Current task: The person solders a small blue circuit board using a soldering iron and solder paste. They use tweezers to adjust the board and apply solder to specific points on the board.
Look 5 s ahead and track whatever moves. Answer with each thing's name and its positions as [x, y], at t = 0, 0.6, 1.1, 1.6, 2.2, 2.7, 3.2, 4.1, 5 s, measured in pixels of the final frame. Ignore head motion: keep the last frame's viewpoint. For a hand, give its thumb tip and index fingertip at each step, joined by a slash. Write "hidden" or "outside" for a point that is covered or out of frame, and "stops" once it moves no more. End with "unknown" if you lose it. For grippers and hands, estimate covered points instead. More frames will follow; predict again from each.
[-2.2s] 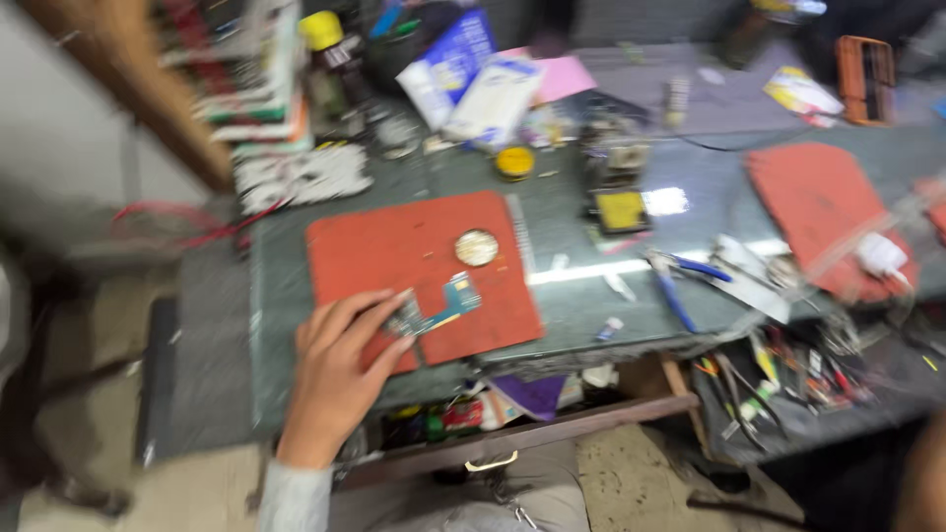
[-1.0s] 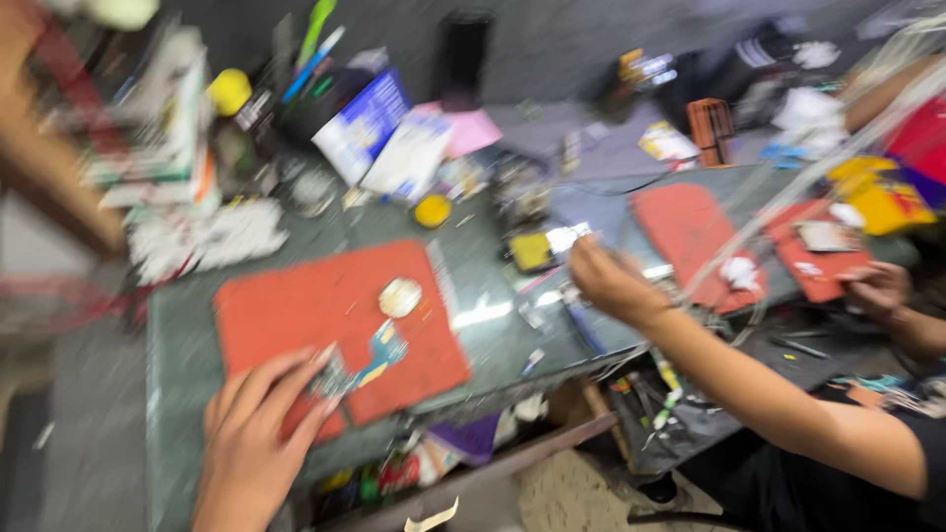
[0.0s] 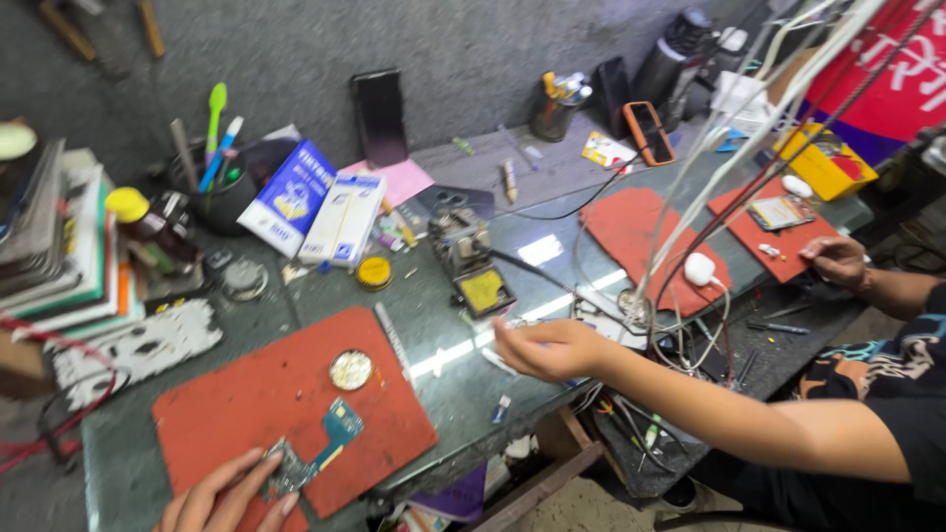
black soldering iron: [517, 263] [517, 263] [517, 263] [516, 275] [381, 397] [369, 394] [360, 396] [355, 402] [373, 390]
small blue circuit board: [318, 452] [325, 447] [332, 443] [331, 444] [333, 449] stops
left hand: [292, 488]/[276, 449] [302, 501]/[284, 456] [307, 495]/[289, 452] [319, 494]/[298, 451] [312, 497]/[296, 456] stops
right hand: [521, 324]/[503, 319] [758, 236]/[758, 235] [514, 272]/[538, 247] [530, 234]/[526, 242] [394, 363]/[392, 348] [397, 364]/[402, 361] [389, 376]/[397, 361] [387, 379]/[392, 365] [401, 363]/[405, 351]

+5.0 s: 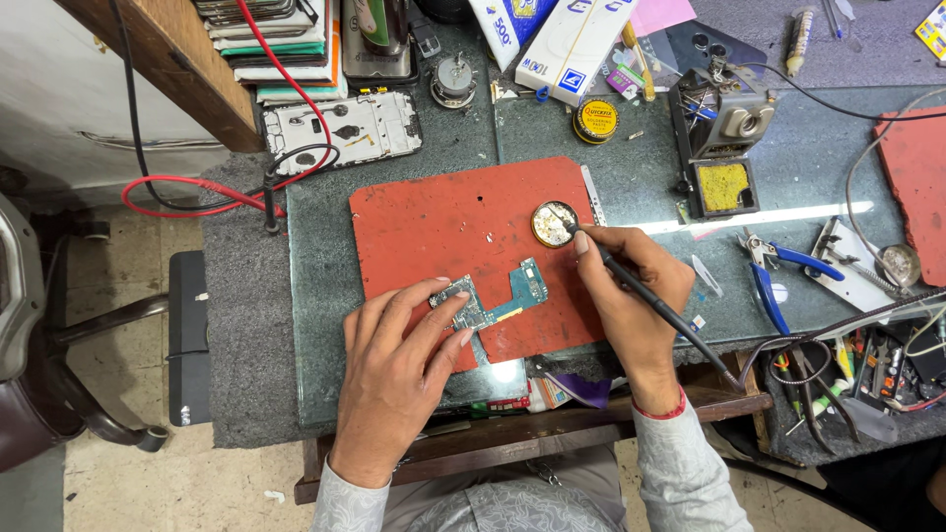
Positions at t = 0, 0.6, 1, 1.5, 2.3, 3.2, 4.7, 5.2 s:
black soldering iron: [622, 273] [630, 261] [626, 265] [618, 277] [632, 272] [667, 260] [605, 288] [611, 281]
open round tin of solder paste: [554, 225] [554, 225] [554, 225] [554, 225] [554, 225] [554, 225] [517, 230] [513, 229]
small blue circuit board: [492, 301] [492, 302] [492, 301] [493, 300] [491, 300] [546, 295] stops
left hand: [470, 340]/[461, 299] [470, 340]/[462, 298] [470, 340]/[463, 298] [469, 340]/[462, 298] [470, 339]/[460, 297] [572, 255]/[521, 197] [526, 251]/[508, 181] [523, 250]/[504, 180]
right hand: [583, 238]/[589, 227] [591, 239]/[602, 223] [582, 242]/[591, 232] [574, 247]/[583, 233] [587, 242]/[598, 239] [639, 225]/[643, 226] [557, 260]/[561, 241] [565, 251]/[569, 232]

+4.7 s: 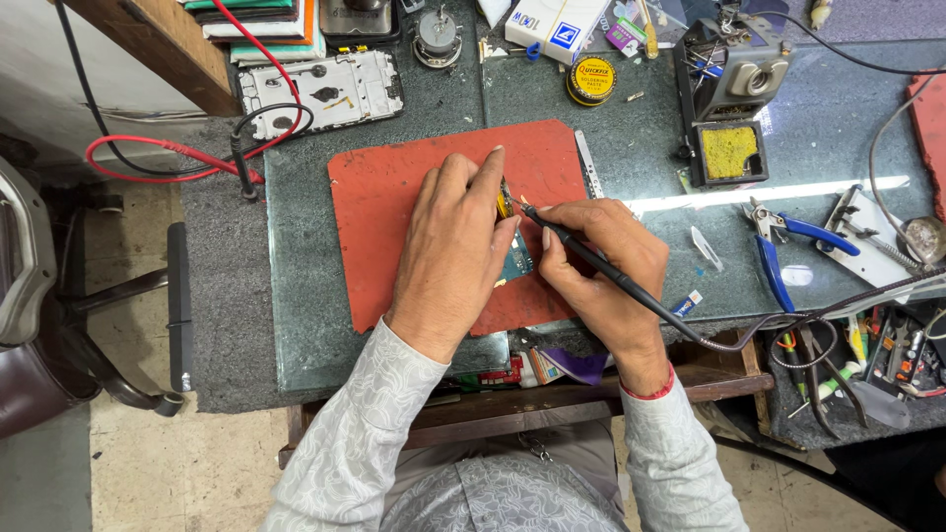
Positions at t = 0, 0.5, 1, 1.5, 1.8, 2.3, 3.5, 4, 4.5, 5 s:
black soldering iron: [596, 262] [602, 254] [599, 255] [605, 243] [609, 235] [622, 233] [855, 138] [804, 99] stops
open round tin of solder paste: [503, 199] [499, 198] [500, 197] [499, 198] [500, 199] [459, 204] [472, 205] stops
metal tweezers: [588, 167] [588, 167] [588, 167] [588, 167] [588, 167] [588, 167] [588, 167] [588, 167] [624, 148] [604, 175]
small blue circuit board: [513, 262] [513, 262] [513, 262] [513, 262] [513, 262] [513, 262] [457, 287] [455, 284] [439, 293] [439, 293]
left hand: [516, 223]/[496, 148] [513, 221]/[492, 146] [513, 223]/[492, 148] [512, 223]/[491, 149] [512, 223]/[491, 149] [481, 230]/[450, 172] [457, 312]/[424, 254] [462, 312]/[430, 252] stops
right hand: [546, 231]/[550, 211] [555, 222]/[559, 201] [549, 227]/[552, 208] [564, 213]/[569, 200] [571, 207]/[573, 192] [598, 203]/[597, 194] [865, 121]/[833, 126] [742, 121]/[760, 113] [615, 179]/[626, 145] [587, 170]/[593, 161]

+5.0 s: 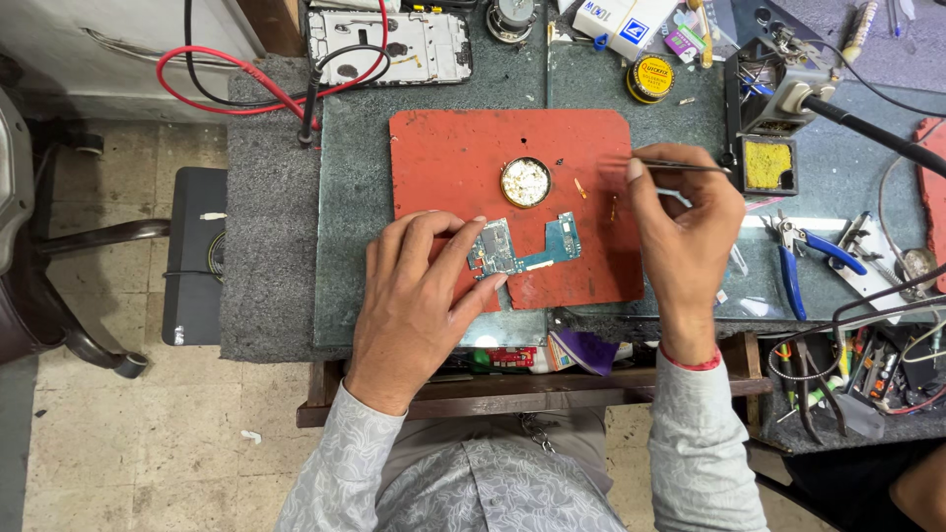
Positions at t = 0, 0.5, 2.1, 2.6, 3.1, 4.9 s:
metal tweezers: [668, 166] [623, 171] hidden hidden hidden hidden
small blue circuit board: [525, 251] [525, 252] [523, 248] [539, 248] hidden [547, 240]
left hand: [502, 286]/[479, 224] [502, 287]/[479, 225] [527, 276]/[497, 228] [526, 274]/[500, 220] [522, 283]/[504, 250] [532, 260]/[503, 222]
right hand: [631, 165]/[637, 158] [600, 175]/[605, 160] unknown

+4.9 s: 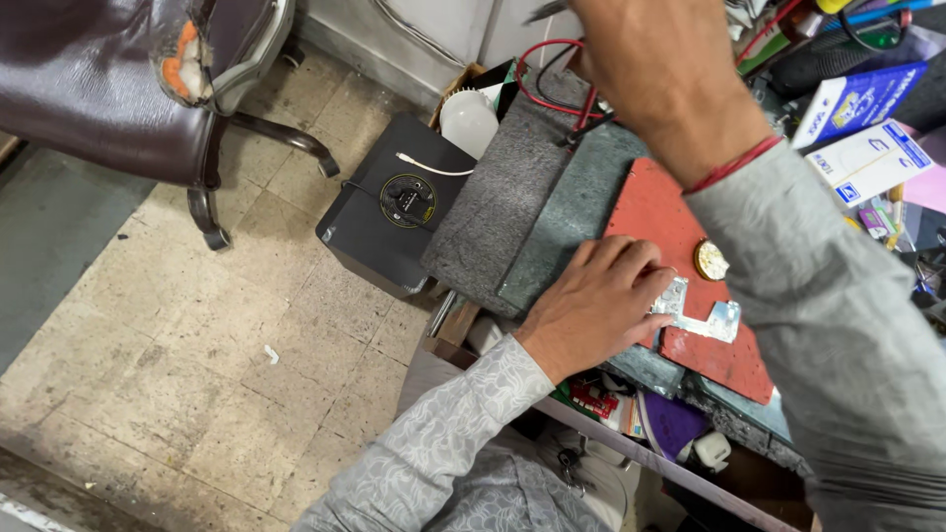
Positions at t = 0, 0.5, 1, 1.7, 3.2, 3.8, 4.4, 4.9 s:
black soldering iron: hidden hidden hidden outside [789, 382] [769, 391] stops
small blue circuit board: [692, 315] [696, 316] [691, 315] [663, 313] stops
left hand: [669, 325]/[661, 282] [673, 329]/[668, 284] [665, 328]/[663, 279] [622, 396]/[634, 359] [516, 474]/[484, 449] [477, 456]/[468, 442] [587, 452]/[595, 443] [641, 323]/[646, 268]

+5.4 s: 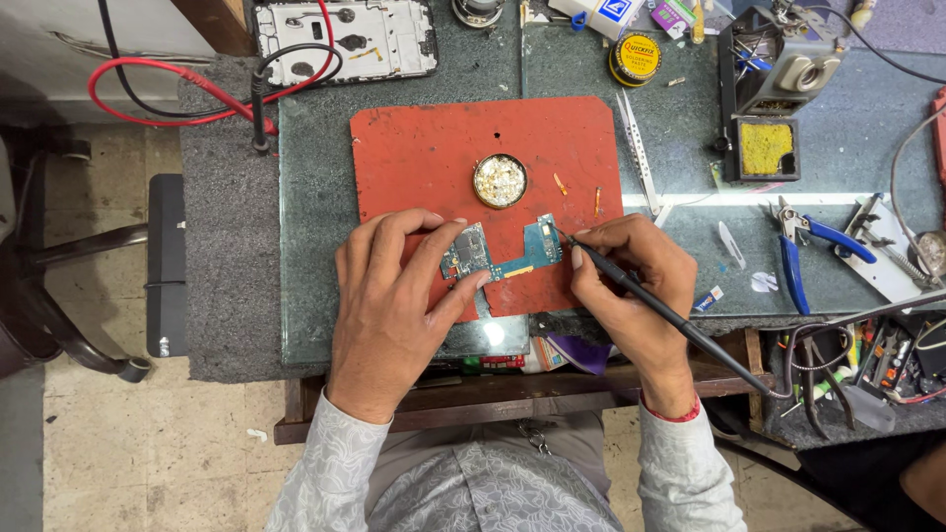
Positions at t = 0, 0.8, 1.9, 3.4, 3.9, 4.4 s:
black soldering iron: [633, 287] [633, 287] [628, 283] [626, 286] [631, 288] [603, 310]
right hand: [577, 251]/[589, 243] [582, 251]/[592, 243] [578, 245]/[588, 236] [578, 252]/[585, 241] [584, 257]/[593, 251] [550, 289]/[558, 276]

